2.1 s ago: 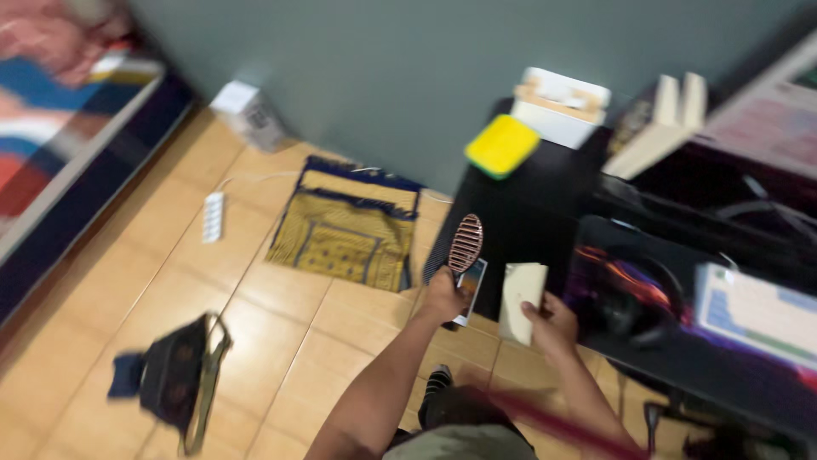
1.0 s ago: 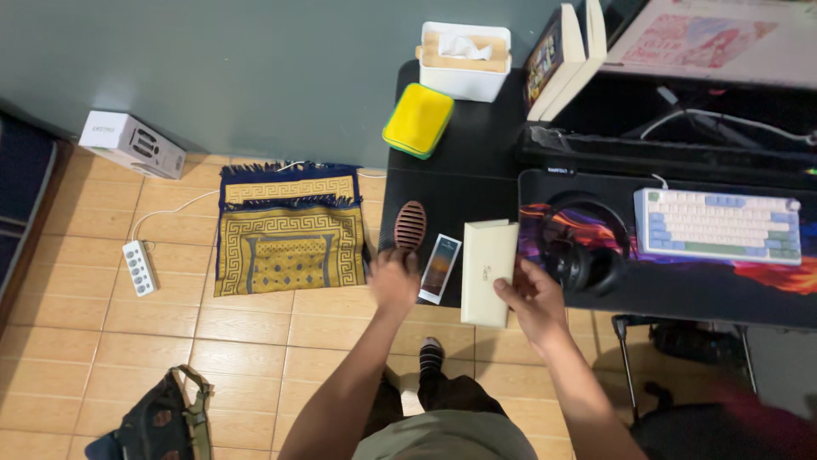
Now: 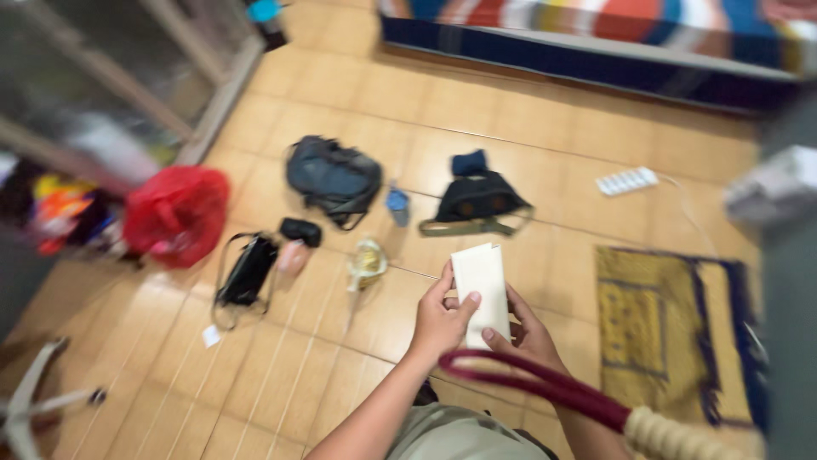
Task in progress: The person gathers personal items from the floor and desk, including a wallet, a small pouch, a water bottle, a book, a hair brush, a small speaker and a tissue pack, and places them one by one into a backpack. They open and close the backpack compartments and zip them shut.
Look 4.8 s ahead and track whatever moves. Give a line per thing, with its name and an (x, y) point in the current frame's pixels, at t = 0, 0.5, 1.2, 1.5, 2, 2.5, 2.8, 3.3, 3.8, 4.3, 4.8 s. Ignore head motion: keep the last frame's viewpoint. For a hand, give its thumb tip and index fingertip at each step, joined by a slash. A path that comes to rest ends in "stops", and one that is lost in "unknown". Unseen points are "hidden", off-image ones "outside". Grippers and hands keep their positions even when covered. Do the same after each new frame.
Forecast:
cream long wallet: (481, 295) (341, 252) (300, 177) (331, 201) (340, 237) (336, 239) (334, 238) (342, 236) (370, 297) (480, 402) outside
gray and blue backpack: (333, 179) (333, 179) (333, 179) (333, 179) (314, 194) (286, 180) (248, 136) (272, 123) (390, 195) (491, 264) (540, 297)
left hand: (478, 296)/(455, 257) (339, 255)/(313, 231) (267, 196)/(256, 198) (275, 195)/(261, 191) (285, 185)/(271, 182) (259, 163)/(260, 169) (227, 117)/(230, 124) (243, 81)/(244, 95) (370, 139)/(367, 135) (493, 235)/(492, 222) (560, 294)/(568, 276)
right hand: (485, 330)/(499, 284) (349, 273)/(354, 239) (301, 184)/(313, 170) (325, 203)/(342, 193) (330, 239)/(350, 232) (330, 241)/(351, 231) (324, 246)/(351, 233) (324, 245)/(358, 244) (345, 298)/(387, 314) (454, 394)/(487, 423) outside

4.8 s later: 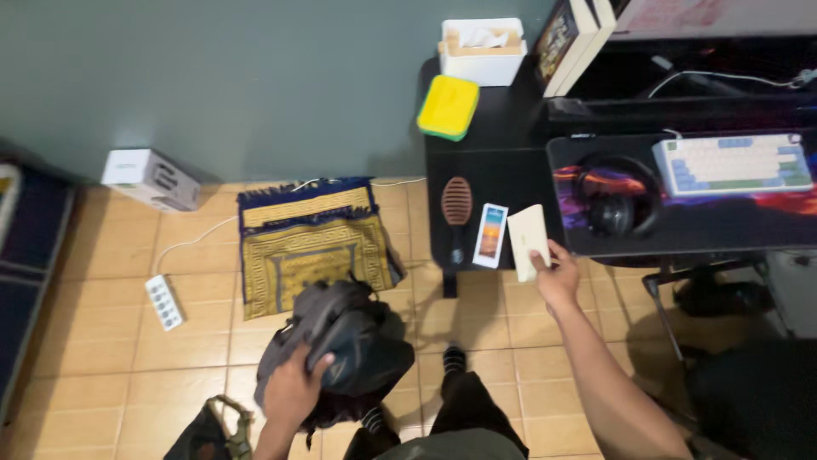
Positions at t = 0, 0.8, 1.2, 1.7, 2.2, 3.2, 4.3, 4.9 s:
gray and blue backpack: (338, 354) outside outside outside outside outside outside outside
left hand: (330, 353)/(309, 343) (344, 455)/(323, 457) outside outside outside outside outside outside
right hand: (531, 251)/(544, 240) (344, 410)/(302, 409) (291, 455)/outside outside outside outside outside outside

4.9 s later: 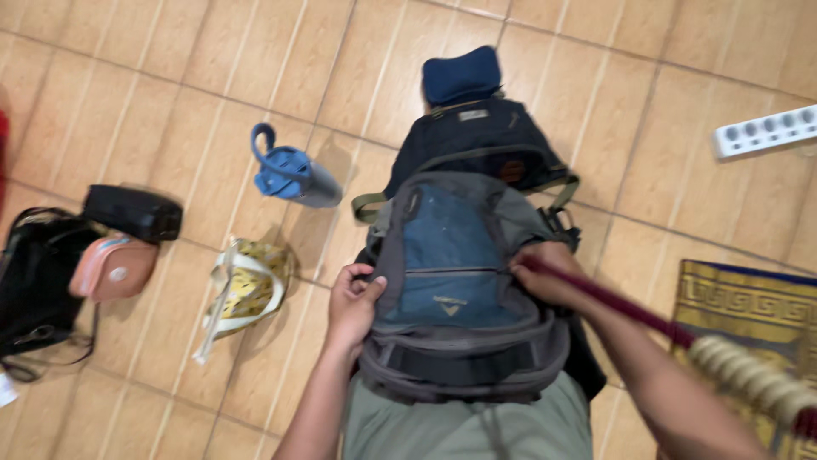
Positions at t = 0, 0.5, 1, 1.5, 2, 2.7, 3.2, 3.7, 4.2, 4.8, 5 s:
gray and blue backpack: (462, 287) (470, 285) (468, 280) (472, 290) (477, 280) (492, 283) (479, 289) (476, 289) (482, 273) (462, 273) (470, 277)
left hand: (385, 280)/(374, 272) (479, 296)/(482, 280) (532, 313)/(533, 281) (552, 323)/(544, 320) (472, 284)/(478, 268) (417, 260)/(414, 241) (421, 231)/(415, 215) (429, 219)/(423, 207) (452, 361)/(450, 326) (447, 316)/(443, 297) (364, 259)/(372, 252)
right hand: (517, 272)/(518, 270) (538, 296)/(538, 282) (547, 289)/(550, 287) (542, 322)/(523, 291) (514, 298)/(505, 267) (465, 286)/(472, 254) (469, 283)/(472, 284) (463, 278)/(480, 276) (461, 120)/(483, 118) (564, 300)/(566, 287) (535, 343)/(541, 319)

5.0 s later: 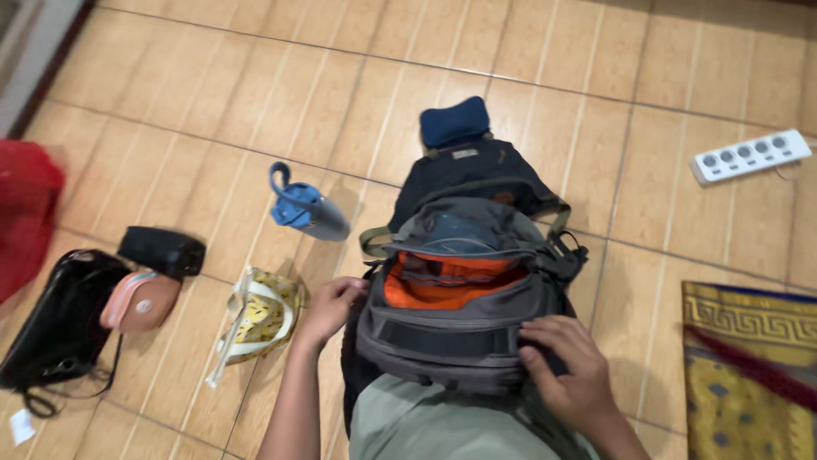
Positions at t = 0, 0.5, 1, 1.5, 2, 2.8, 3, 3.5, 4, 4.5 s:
gray and blue backpack: (460, 294) (463, 299) (465, 294) (464, 301) (459, 291) (457, 284) (471, 272) (474, 287) (461, 280) (449, 288)
left hand: (362, 285)/(370, 279) (368, 301)/(371, 293) (366, 333)/(367, 318) (387, 330)/(387, 317) (376, 288)/(374, 274) (470, 262)/(444, 246) (432, 133)/(411, 137) (419, 157)/(400, 158) (401, 241)/(381, 212) (376, 327)/(373, 312)
right hand: (521, 350)/(525, 326) (486, 387)/(488, 339) (382, 329)/(384, 317) (405, 338)/(420, 343) (553, 292)/(560, 298) (464, 355)/(473, 303) (474, 406)/(489, 377) (500, 424)/(508, 392) (516, 340)/(524, 313) (503, 334)/(509, 310)

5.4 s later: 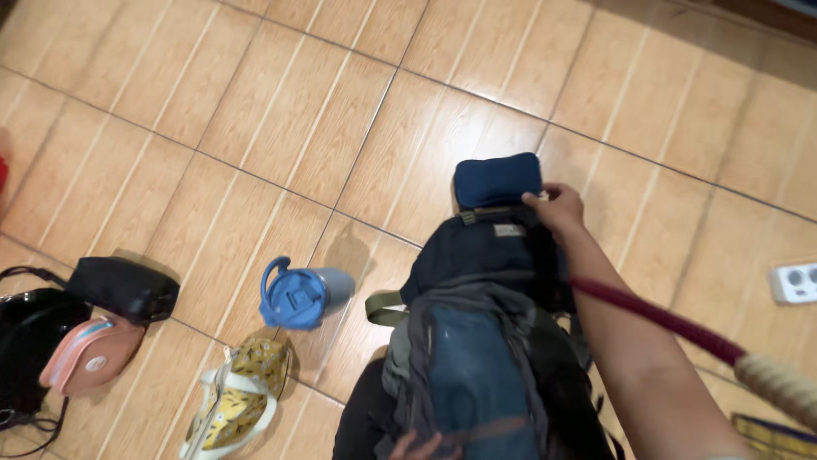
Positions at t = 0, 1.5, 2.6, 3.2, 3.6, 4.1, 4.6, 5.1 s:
gray and blue backpack: (483, 383) (516, 431) (497, 425) outside outside (486, 430) (489, 419) (506, 422)
navy blue pouch: (498, 180) (706, 381) hidden (446, 369) (446, 369) (446, 369) (446, 369) hidden
small yellow patterned bag: (240, 396) (240, 396) (240, 396) (240, 396) (240, 396) (249, 375) (241, 411) outside
left hand: outside/(468, 426) (464, 371)/(462, 354) outside (471, 384)/(480, 364) (348, 398)/(289, 354) (279, 407)/(225, 364) (226, 441)/(217, 410) outside
right hand: (525, 196)/(545, 188) outside/(809, 356) (442, 332)/(436, 308) outside (512, 423)/(514, 374) (512, 298)/(503, 270) (521, 289)/(507, 265) (532, 297)/(507, 275)

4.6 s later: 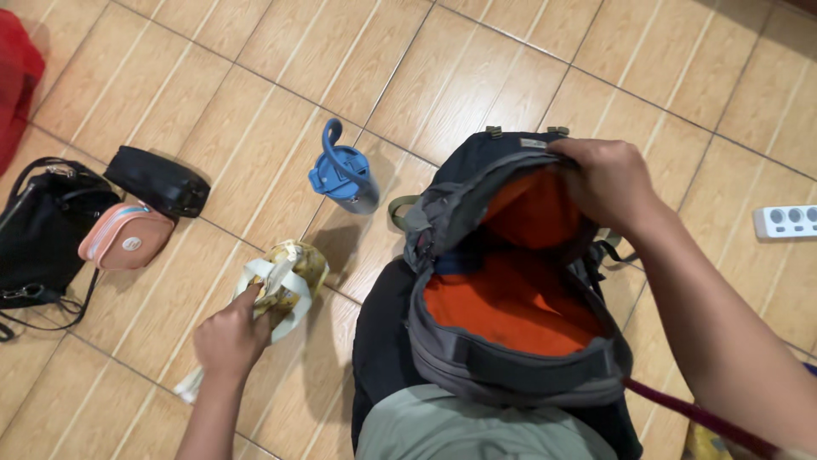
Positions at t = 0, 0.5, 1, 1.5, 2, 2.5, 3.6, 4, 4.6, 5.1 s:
gray and blue backpack: (517, 279) (533, 277) (563, 325) (571, 327) (573, 331) (559, 327) (522, 295) (515, 308) (504, 292) (515, 289)
small yellow patterned bag: (281, 289) (549, 317) (533, 286) (528, 297) (547, 341) (530, 283) (527, 298) (530, 291) (536, 279) (541, 268)
left hand: (264, 314)/(258, 287) (489, 348)/(525, 308) (519, 296)/(524, 281) (541, 327)/(553, 287) (595, 284)/(599, 253) (536, 328)/(561, 298) (517, 265)/(524, 248) (500, 251)/(497, 228) (502, 280)/(502, 251) (508, 250)/(499, 229)
right hand: (557, 165)/(548, 145) (569, 165)/(550, 149) (591, 243)/(566, 223) (588, 253)/(555, 229) (593, 286)/(566, 255) (598, 270)/(571, 245) (531, 320)/(522, 290) (547, 327)/(533, 289) (490, 293)/(479, 263) (577, 285)/(556, 243)

